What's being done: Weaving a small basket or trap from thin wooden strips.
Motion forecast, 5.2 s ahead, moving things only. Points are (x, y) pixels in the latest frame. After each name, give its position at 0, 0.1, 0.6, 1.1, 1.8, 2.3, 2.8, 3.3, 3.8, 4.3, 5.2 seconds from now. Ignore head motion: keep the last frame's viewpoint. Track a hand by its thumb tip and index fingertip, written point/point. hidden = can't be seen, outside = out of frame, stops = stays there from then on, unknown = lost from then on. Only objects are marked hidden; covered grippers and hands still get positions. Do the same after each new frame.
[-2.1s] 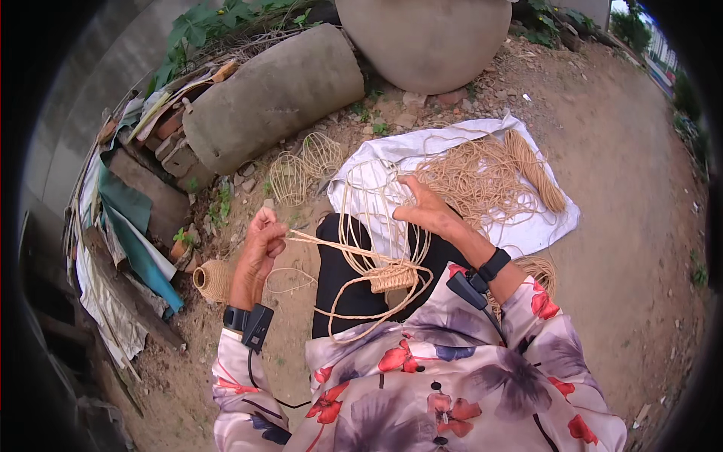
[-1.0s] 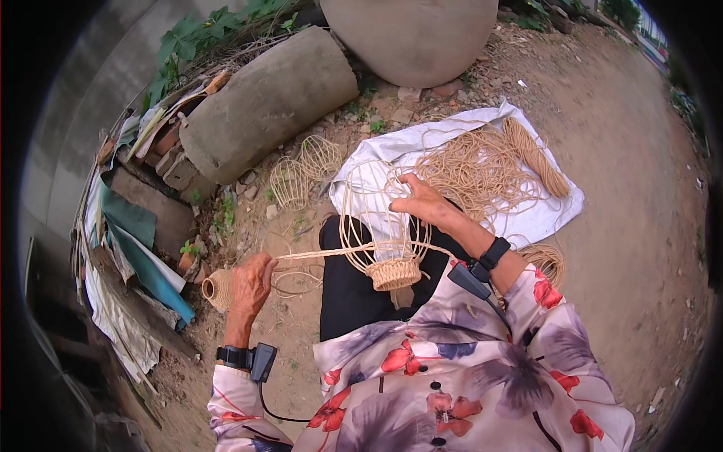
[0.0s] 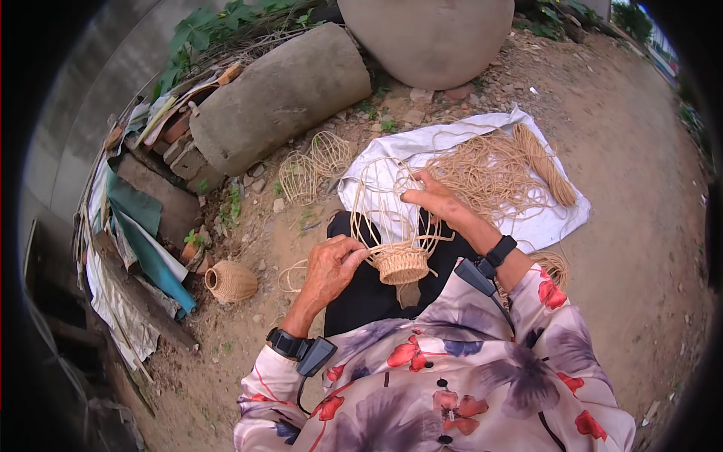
long tan weaving strand: (364, 252) (357, 256) (366, 254) (325, 235) (346, 265) (279, 291) (372, 298) (372, 294) (370, 298) (356, 285) (366, 284)
left hand: (364, 253)/(360, 249) (349, 251)/(343, 250) (363, 257)/(359, 252) (303, 247)/(298, 243) (339, 277)/(336, 269) (192, 310)/(209, 314) (375, 212)/(377, 205) (389, 221)/(397, 209) (383, 235)/(393, 213) (356, 226)/(359, 223) (384, 230)/(390, 213)
right hand: (404, 197)/(415, 180) (407, 198)/(418, 181) (405, 198)/(416, 185) (409, 201)/(418, 185) (411, 190)/(419, 181) (425, 187)/(422, 182) (425, 189)/(422, 187) (395, 191)/(403, 162) (399, 193)/(404, 164) (409, 188)/(413, 166) (395, 189)/(405, 162)

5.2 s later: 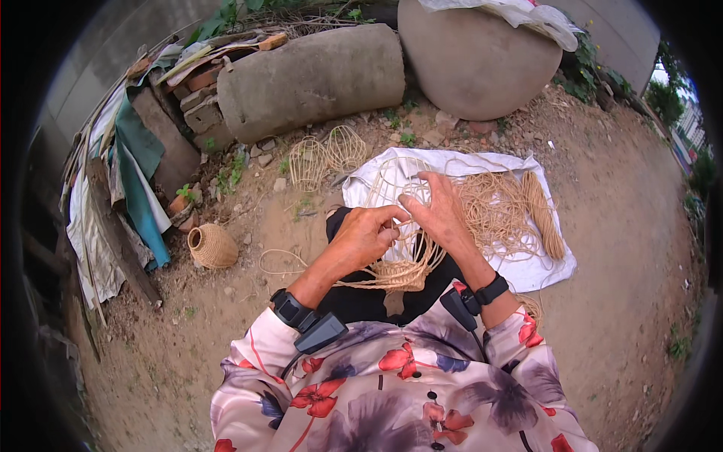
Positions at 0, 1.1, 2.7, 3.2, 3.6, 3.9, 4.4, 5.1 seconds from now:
partly woven basket with open ribs: (404, 240) (409, 253) (400, 256) stops
long tan weaving strand: (361, 282) (352, 247) (401, 252) (400, 253) (394, 246) (359, 213) (366, 212) (375, 238)
left hand: (393, 235)/(402, 221) (331, 229)/(330, 205) (386, 257)/(391, 248) (389, 251)/(388, 248) (379, 239)/(378, 236) (340, 195)/(336, 195) (345, 192)/(351, 175) (370, 240)/(363, 236)
right hand: (413, 199)/(427, 177) (423, 226)/(435, 204) (413, 224)/(422, 205) (412, 223)/(421, 205) (410, 225)/(420, 208) stops

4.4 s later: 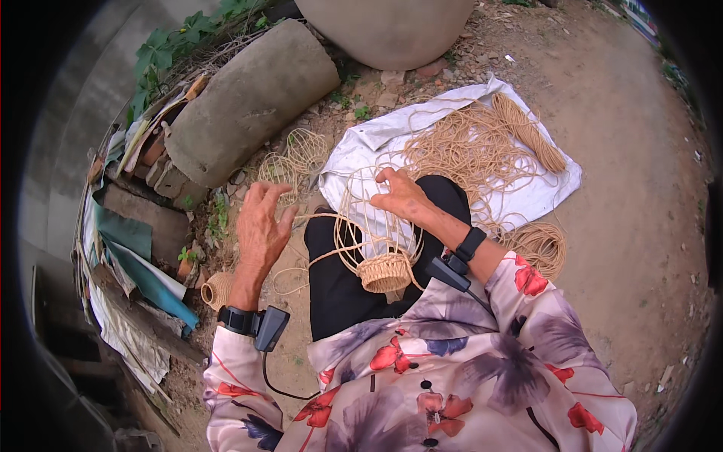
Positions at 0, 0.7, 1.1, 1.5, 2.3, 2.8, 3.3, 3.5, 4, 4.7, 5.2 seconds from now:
long tan weaving strand: (319, 217) (342, 236) (211, 194) (347, 256) (317, 262) (311, 236) (301, 230) (299, 219) (308, 221) (301, 203) (314, 221)
left hand: (291, 207)/(288, 190) (336, 240)/(331, 238) (206, 218)/(208, 225) (349, 260)/(341, 249) (325, 274)/(325, 274) (353, 251)/(346, 239) (333, 256)/(331, 242) (320, 247)/(327, 234) (333, 243)/(335, 246) (346, 218)/(340, 209) (325, 250)/(319, 236)
right hand: (374, 203)/(380, 181) (372, 207)/(377, 186) (369, 209)/(375, 188) (370, 205)/(376, 187) (375, 200)/(383, 180) (378, 201)/(384, 184) (385, 196)/(390, 183) (394, 189)/(397, 184) (366, 207)/(364, 183) (383, 203)/(382, 181) (392, 198)/(391, 182)

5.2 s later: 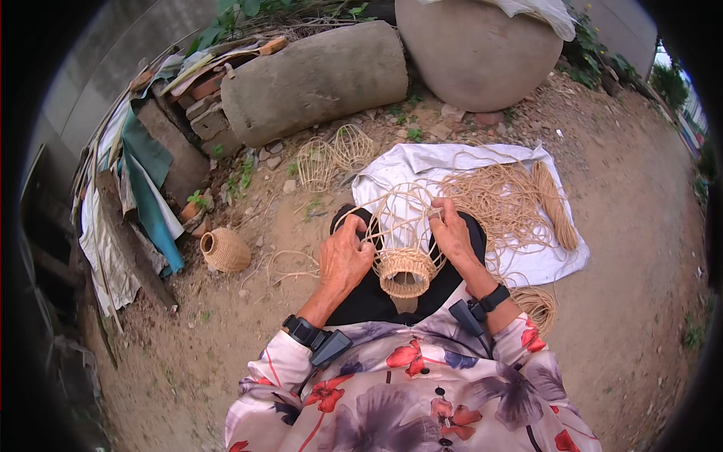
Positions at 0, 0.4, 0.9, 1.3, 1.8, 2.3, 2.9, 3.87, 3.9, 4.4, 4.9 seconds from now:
long tan weaving strand: (361, 212) (311, 255) (328, 239) (304, 250) (367, 255) (232, 295) (340, 228) (346, 221) stops
left hand: (361, 243)/(360, 228) (277, 275)/(270, 263) (383, 225)/(384, 218) (261, 267)/(261, 258) (378, 216)/(375, 214) (217, 306)/(218, 306) (381, 220)/(384, 226) (395, 232)/(392, 222) (396, 233)/(393, 223) (374, 240)/(368, 240) (383, 257)/(384, 256)
right hand: (434, 220)/(437, 205) (440, 220)/(444, 204) (410, 223)/(415, 198) (417, 227)/(428, 200) (423, 228)/(434, 208) (429, 219)/(440, 195) (426, 217)/(424, 204) (429, 219)/(425, 206) (429, 219)/(426, 205) (434, 222)/(432, 211) (433, 222)/(430, 214)

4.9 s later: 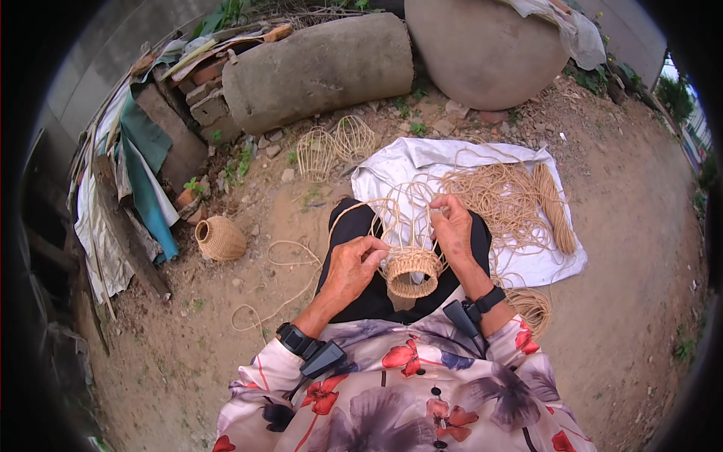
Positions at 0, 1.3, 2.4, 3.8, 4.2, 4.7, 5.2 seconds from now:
long tan weaving strand: (348, 212) (356, 208) (327, 212) (253, 219) (314, 294) (331, 213) (352, 196)
left hand: (383, 252)/(384, 251) (380, 235)/(377, 225) (277, 202)/(280, 192) (180, 245)/(180, 248) (284, 284)/(286, 279) (376, 222)/(382, 219) (380, 214)/(381, 202)
right hand: (435, 219)/(432, 210) (439, 225)/(439, 216) (461, 229)/(463, 222) (440, 213)/(435, 202) (418, 210)/(421, 196) (421, 231)/(419, 217) (528, 259)/(528, 258)

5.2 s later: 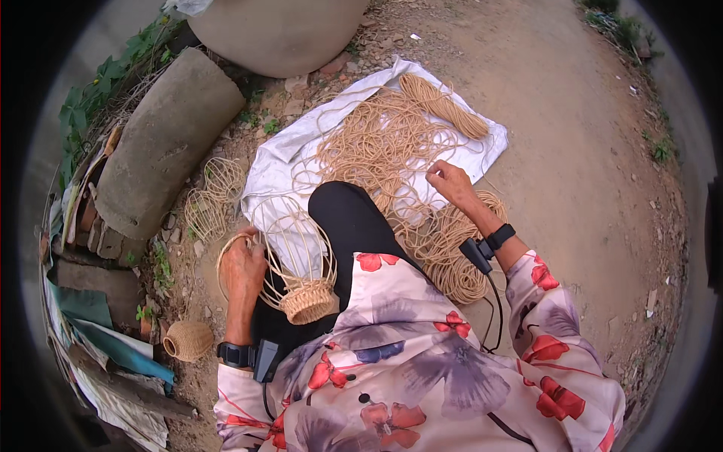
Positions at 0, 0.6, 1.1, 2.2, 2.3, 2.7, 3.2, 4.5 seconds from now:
long tan weaving strand: (224, 251) (247, 236) hidden hidden hidden hidden hidden (246, 328)
long tan spare strand: hidden (429, 254) (426, 255) (325, 155) (281, 163) (222, 261) (225, 288) (293, 264)
left hand: (256, 247)/(251, 235) (240, 230)/(235, 246) (248, 240)/(244, 245) (264, 234)/(236, 188) (291, 222)/(254, 166) (159, 200)/(166, 201) (115, 308)/(122, 298) (182, 367)/(177, 354)
right hand: (430, 178)/(431, 176) (433, 264)/(430, 259) (431, 266)/(432, 266) (326, 162)/(332, 176) (287, 183)/(301, 194) (325, 311)/(313, 309) (488, 248)/(446, 257) (312, 237)/(314, 238)

